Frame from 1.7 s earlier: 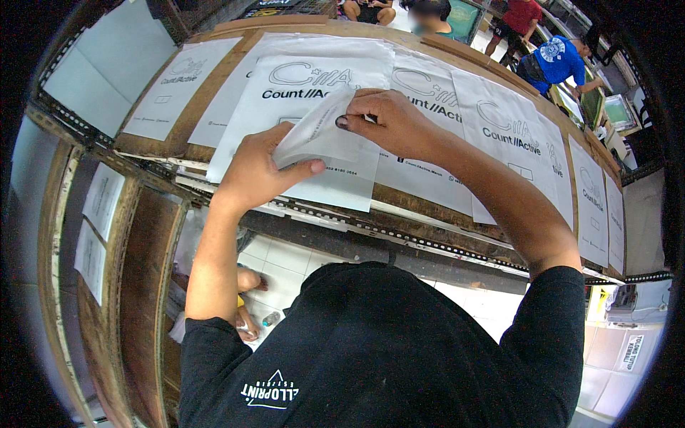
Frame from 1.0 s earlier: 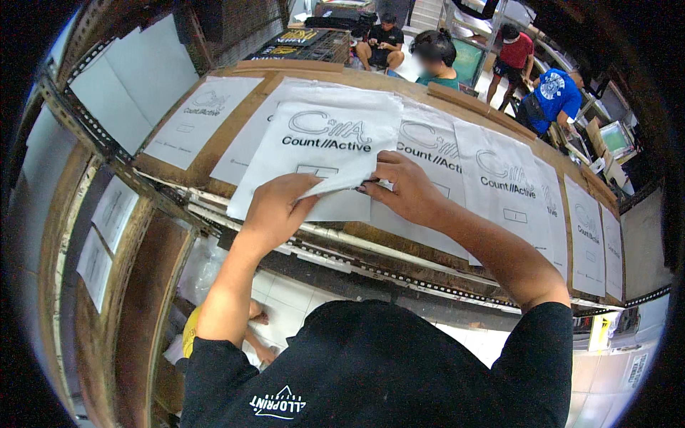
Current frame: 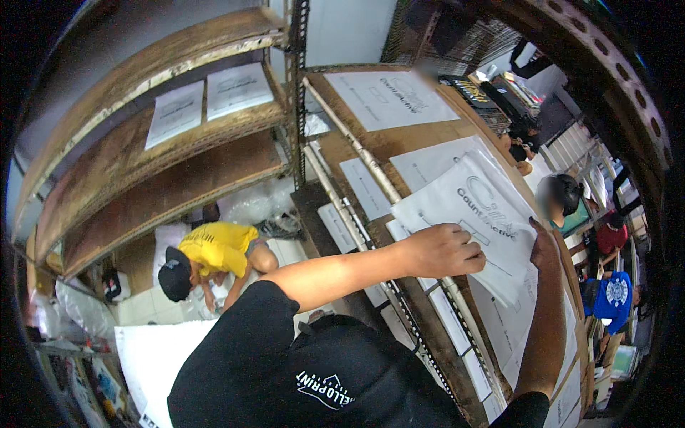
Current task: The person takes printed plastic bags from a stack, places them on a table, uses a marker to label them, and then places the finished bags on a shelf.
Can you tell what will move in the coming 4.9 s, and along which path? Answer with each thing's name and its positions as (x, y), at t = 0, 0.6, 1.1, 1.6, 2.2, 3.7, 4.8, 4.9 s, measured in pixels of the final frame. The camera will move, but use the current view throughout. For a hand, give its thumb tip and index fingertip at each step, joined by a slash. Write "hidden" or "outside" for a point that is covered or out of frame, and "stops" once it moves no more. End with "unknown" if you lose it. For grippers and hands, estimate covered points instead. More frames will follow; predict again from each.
stack of white printed plastic bags: (476, 219) (481, 184) (342, 203) (276, 267) (289, 265) (161, 77) (154, 66) (154, 66)
left hand: (460, 263)/(471, 255) (443, 284)/(459, 274) (276, 235)/(257, 221) (195, 273)/(191, 256) (235, 276)/(232, 266) (116, 64)/(109, 72) (208, 129)/(212, 123) (218, 125)/(221, 121)
right hand: (527, 222)/(523, 220) (547, 114)/(547, 105) (351, 106)/(337, 102) (311, 224)/(299, 208) (349, 235)/(340, 221) (325, 248)/(325, 237) (314, 252)/(314, 242) (311, 252)/(312, 242)

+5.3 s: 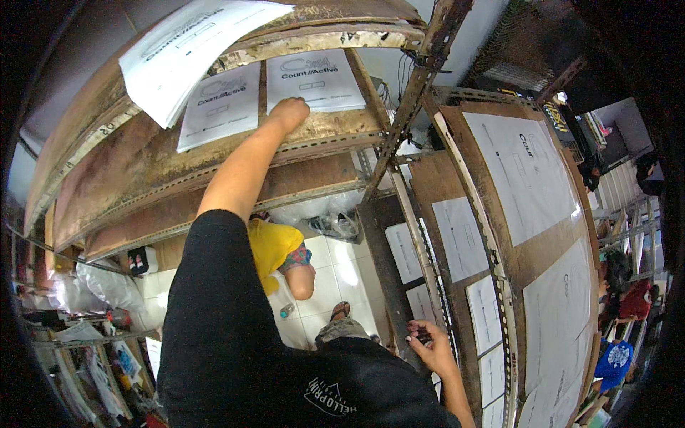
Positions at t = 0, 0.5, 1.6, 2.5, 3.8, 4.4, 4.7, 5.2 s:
stack of white printed plastic bags: (311, 79) (298, 92) (298, 106) (300, 105) (301, 108) (298, 114) stops
left hand: (296, 113)/(296, 111) (269, 128)/(271, 126) (299, 129)/(296, 123) (296, 114)/(290, 118) stops
right hand: (410, 339)/(413, 323) (394, 306)/(395, 288) (324, 118)/(328, 115) (323, 125)/(328, 121) (325, 119)/(329, 117) (326, 131)/(329, 120) (327, 122)/(331, 120) (325, 103)/(331, 96)

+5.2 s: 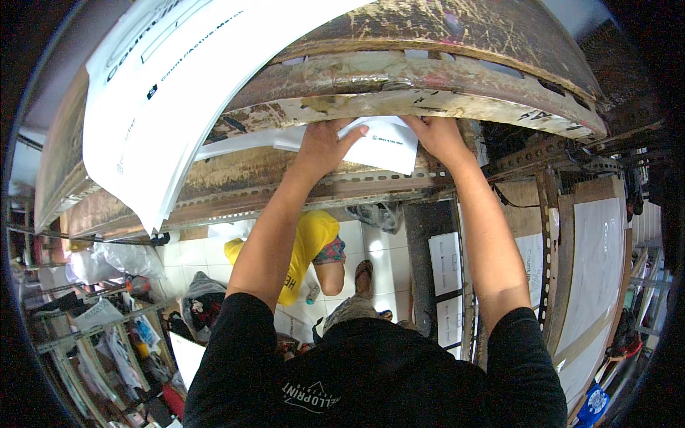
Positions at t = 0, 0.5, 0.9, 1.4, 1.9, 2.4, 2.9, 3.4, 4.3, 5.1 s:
stack of white printed plastic bags: (377, 139) (376, 138) (377, 138) (381, 139) (379, 138) (379, 136) (379, 134) (379, 132) (370, 120) (377, 184)
left hand: (365, 128)/(354, 118) (360, 124)/(350, 115) (364, 125)/(351, 118) (360, 128)/(355, 119) (361, 125)/(350, 118) (367, 133)/(357, 127) (361, 126)/(349, 123) (360, 126)/(351, 127) (358, 143)/(364, 129) (368, 267)/(379, 253)
right hand: (403, 114)/(411, 103) (404, 151)/(408, 143) (404, 139)/(408, 136) (411, 121)/(417, 112) (405, 151)/(409, 142) (404, 114)/(409, 103) (406, 160)/(409, 141) (407, 158)/(410, 147) (439, 106)/(422, 110) (440, 123)/(435, 126)

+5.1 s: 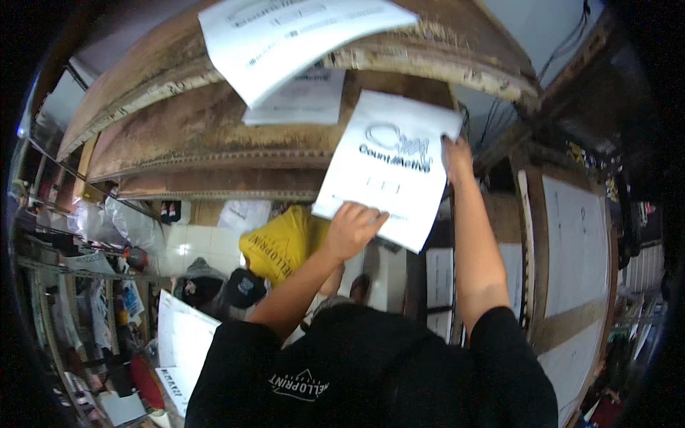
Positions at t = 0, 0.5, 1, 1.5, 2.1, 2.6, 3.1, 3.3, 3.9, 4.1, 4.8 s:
stack of white printed plastic bags: (390, 169) (392, 169) (391, 168) (393, 183) (419, 243) (392, 277) (396, 254) (403, 255) (406, 259) (399, 192) (293, 11)
left hand: (373, 227)/(385, 214) (378, 234)/(383, 229) (376, 235)/(380, 231) (374, 251)/(378, 243) (375, 293)/(375, 283) (359, 284)/(381, 275) (356, 284)/(365, 271) (353, 284)/(357, 270) (326, 301)/(322, 273) (297, 283)/(294, 249) (243, 55)/(250, 49)
right hand: (444, 135)/(441, 138) (443, 136)/(442, 136) (442, 138)/(442, 137) (447, 142)/(443, 143) (478, 203)/(477, 187) (474, 255)/(467, 236) (487, 241)/(475, 229) (487, 235)/(475, 224) (546, 215)/(537, 195) (544, 72)/(522, 54) outside

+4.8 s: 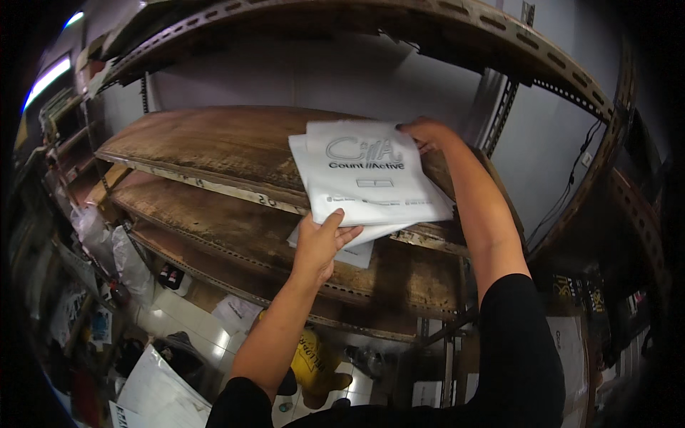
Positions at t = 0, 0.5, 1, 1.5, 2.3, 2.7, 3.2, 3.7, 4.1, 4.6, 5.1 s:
stack of white printed plastic bags: (356, 254) (356, 254) (356, 254) (374, 245) (370, 248) (374, 248) (353, 280) (346, 288) stops
left hand: (340, 208)/(341, 201) (326, 219)/(325, 234) (297, 241)/(282, 229) (311, 232)/(298, 220) (316, 237)/(303, 230) (310, 236)/(303, 232) (307, 317)/(306, 311) (308, 327)/(306, 320) stops
right hand: (399, 127)/(403, 128) (404, 130)/(402, 117) (412, 309)/(406, 304) (433, 333)/(428, 325) (408, 333)/(405, 328) (413, 321)/(407, 317) (406, 312)/(389, 321) (382, 319)/(377, 318) stops

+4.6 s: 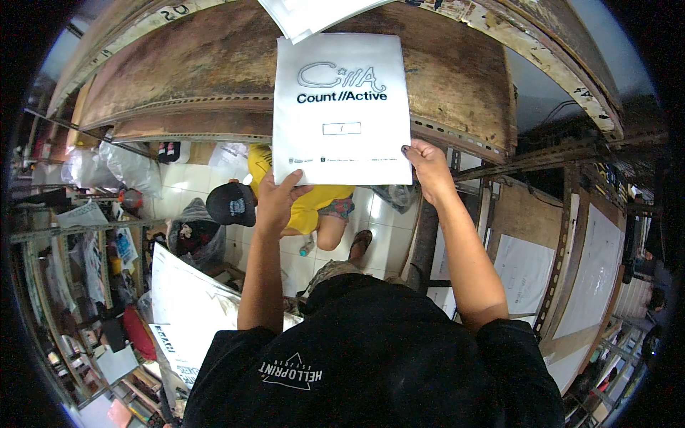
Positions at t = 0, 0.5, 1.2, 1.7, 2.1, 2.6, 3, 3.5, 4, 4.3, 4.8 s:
stack of white printed plastic bags: (340, 107) (342, 109) (366, 111) (408, 62) (494, 81) (507, 100) (482, 80) (425, 58) (414, 59) stops
left hand: (300, 175)/(298, 163) (296, 179)/(295, 167) (301, 157)/(302, 139) (339, 69)/(325, 55) (314, 66)/(308, 59) (318, 54)/(304, 50) (368, 90)/(369, 82) (379, 101)/(380, 94) (382, 85)/(376, 85) stops
right hand: (403, 149)/(395, 145) (404, 151)/(396, 151) (428, 95)/(424, 92) (461, 81)/(461, 78) (409, 116)/(416, 102) (406, 117)/(413, 102) (413, 123)/(419, 107) (419, 116)/(421, 111) (437, 84)/(439, 84) (424, 118)/(428, 114) (420, 120)/(425, 114)

